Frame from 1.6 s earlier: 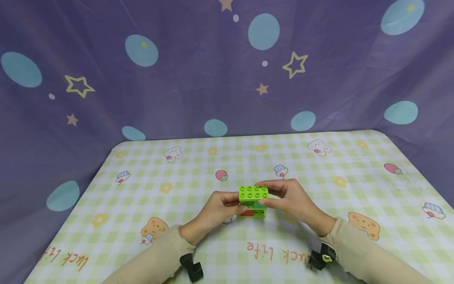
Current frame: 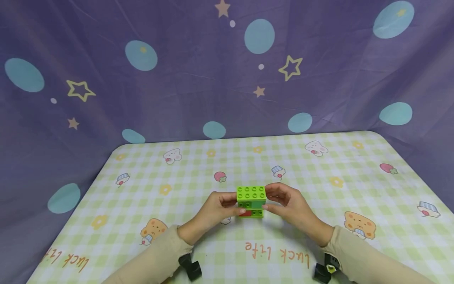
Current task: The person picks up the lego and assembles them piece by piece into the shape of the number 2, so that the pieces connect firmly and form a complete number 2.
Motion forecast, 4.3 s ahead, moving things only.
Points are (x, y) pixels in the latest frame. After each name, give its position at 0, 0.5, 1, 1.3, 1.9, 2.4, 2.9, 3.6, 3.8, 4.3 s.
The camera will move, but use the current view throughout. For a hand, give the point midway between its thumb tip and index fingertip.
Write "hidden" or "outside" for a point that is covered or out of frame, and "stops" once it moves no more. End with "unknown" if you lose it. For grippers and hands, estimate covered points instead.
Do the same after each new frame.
green and red lego number 2 assembly: (251, 202) (251, 202) (251, 202) (251, 201) (251, 196) (252, 189) (251, 186) stops
left hand: (242, 203) (235, 205) (235, 207) (235, 206) (235, 200) (236, 192) (236, 188) stops
right hand: (258, 198) (258, 198) (257, 199) (257, 197) (258, 188) (258, 183) (257, 181) stops

